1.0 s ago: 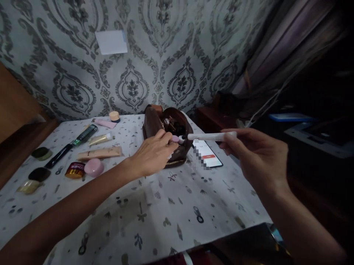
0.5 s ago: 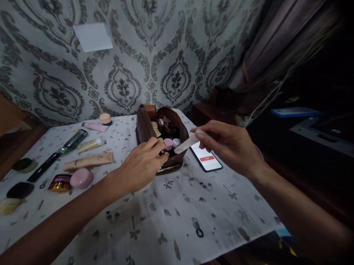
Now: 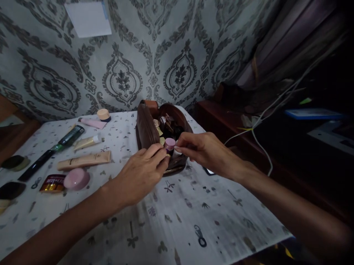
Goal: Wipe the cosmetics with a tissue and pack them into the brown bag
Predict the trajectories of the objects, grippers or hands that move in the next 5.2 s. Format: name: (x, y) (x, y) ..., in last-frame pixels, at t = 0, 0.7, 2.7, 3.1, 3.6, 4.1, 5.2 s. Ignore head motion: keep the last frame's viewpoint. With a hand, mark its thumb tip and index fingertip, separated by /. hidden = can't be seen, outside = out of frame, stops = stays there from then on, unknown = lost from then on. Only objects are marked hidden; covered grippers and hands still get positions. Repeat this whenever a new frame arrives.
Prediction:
white tissue: hidden hidden (147, 152) (127, 185) (120, 193) (112, 202) (109, 196)
left hand: (157, 166)/(168, 159) (138, 180)/(156, 173) (143, 147)/(159, 129) (130, 190)/(131, 172) (114, 207)/(121, 191) (114, 213)/(117, 194) (106, 200)/(109, 197)
right hand: (174, 147)/(176, 151) (168, 144)/(167, 149) (181, 141)/(174, 147) (184, 166)/(170, 159) (102, 179)/(97, 177) (94, 140)/(93, 136) (90, 131)/(96, 128)

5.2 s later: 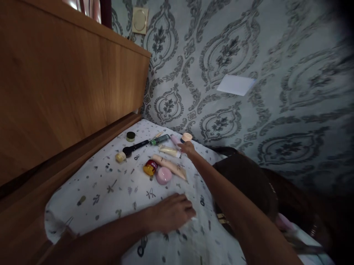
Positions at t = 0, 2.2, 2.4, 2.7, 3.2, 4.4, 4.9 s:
pink tube with silver cap: (175, 141) (179, 201) (181, 200) (189, 192) (181, 220) (192, 216) (181, 214)
white tissue: (193, 216) hidden hidden (183, 219) hidden (173, 226) (188, 230)
right hand: (178, 144)/(180, 144) (183, 226)/(180, 203) (185, 231)/(177, 206) (192, 229)/(183, 203) (190, 246)/(171, 234) (216, 212)/(207, 212) (198, 216)/(190, 209)

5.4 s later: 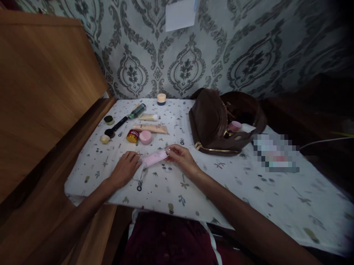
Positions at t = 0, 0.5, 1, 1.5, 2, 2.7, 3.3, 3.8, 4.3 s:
pink tube with silver cap: (155, 158) (154, 158) (152, 159) (150, 158) (148, 149) (154, 143) (195, 159) (352, 75) (241, 98)
white tissue: (162, 159) (159, 157) (145, 158) (130, 159) (128, 141) (139, 129) (181, 113) (234, 134) hidden
left hand: (141, 161)/(141, 162) (157, 144)/(160, 146) (147, 167)/(141, 167) (130, 149)/(127, 160) (135, 137)/(134, 139) (151, 128)/(153, 130) (197, 125)/(191, 116) (243, 104)/(235, 113) (232, 124)/(233, 118)
right hand: (165, 150)/(165, 150) (164, 156)/(161, 147) (164, 157)/(162, 149) (164, 158)/(162, 153) (161, 162)/(157, 154) (160, 163)/(158, 152) (208, 143)/(200, 149) outside (252, 87)/(256, 96)

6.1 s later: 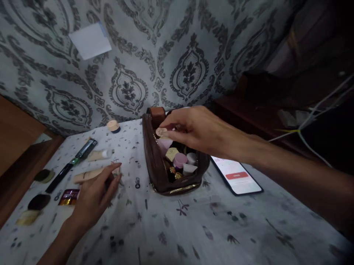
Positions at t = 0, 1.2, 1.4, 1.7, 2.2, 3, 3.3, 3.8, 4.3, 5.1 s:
white tissue: hidden hidden hidden hidden hidden (102, 221) (89, 220) (69, 219) stops
dark green bottle: (84, 151) (81, 150) (73, 156) (59, 207) (78, 213) (107, 223) (105, 213) (95, 212) stops
left hand: (119, 177)/(122, 165) (71, 158)/(72, 158) (52, 159)/(58, 157) (17, 207)/(35, 202) (76, 245)/(79, 239) (98, 246)/(100, 223) (88, 232)/(94, 213) (44, 183)/(53, 182) (155, 148)/(155, 140) (165, 133)/(158, 139)
right hand: (163, 133)/(164, 136) (91, 240)/(101, 238) (88, 236)/(99, 233) (76, 249)/(79, 222) (68, 261)/(71, 235) (89, 242)/(100, 222) (96, 229)/(109, 203) (101, 232)/(103, 220) (163, 229)/(154, 225) (172, 232)/(166, 239)

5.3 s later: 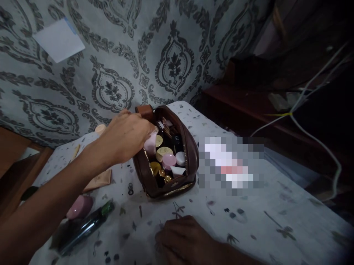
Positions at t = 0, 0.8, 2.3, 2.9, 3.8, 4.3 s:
white tissue: (61, 238) (61, 238) hidden (65, 239) (94, 232) hidden
dark green bottle: (86, 227) (86, 227) (86, 227) (82, 222) (75, 220) (74, 200)
slim black tube: (49, 193) (49, 193) (138, 192) (131, 202) (137, 203) (137, 199)
round pink jar: (79, 207) (79, 207) (79, 207) (79, 207) (70, 204) (65, 191)
long beige tube: (98, 180) (98, 180) (98, 180) (98, 180) (98, 180) (92, 172)
red and gold jar: (59, 216) (59, 216) hidden (47, 219) (41, 220) (41, 220)
right hand: (168, 242)/(160, 249) (160, 247)/(152, 238) (111, 258)/(120, 242) (116, 252)/(110, 245) (117, 261)/(109, 248) (121, 253)/(112, 240)

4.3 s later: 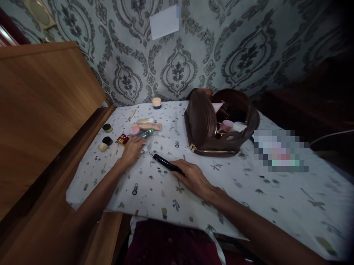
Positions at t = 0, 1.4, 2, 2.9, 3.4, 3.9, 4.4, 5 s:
white tissue: hidden hidden (145, 164) (141, 166) (140, 167) (138, 167) stops
left hand: (144, 143)/(147, 143) (146, 151)/(148, 147) (151, 146)/(148, 155) (147, 146)/(151, 147) (145, 145)/(150, 150) (149, 149)/(148, 153) (149, 150)/(152, 152) (149, 151)/(151, 151)
right hand: (173, 171)/(168, 163) (173, 167)/(169, 162) (172, 164)/(172, 160) stops

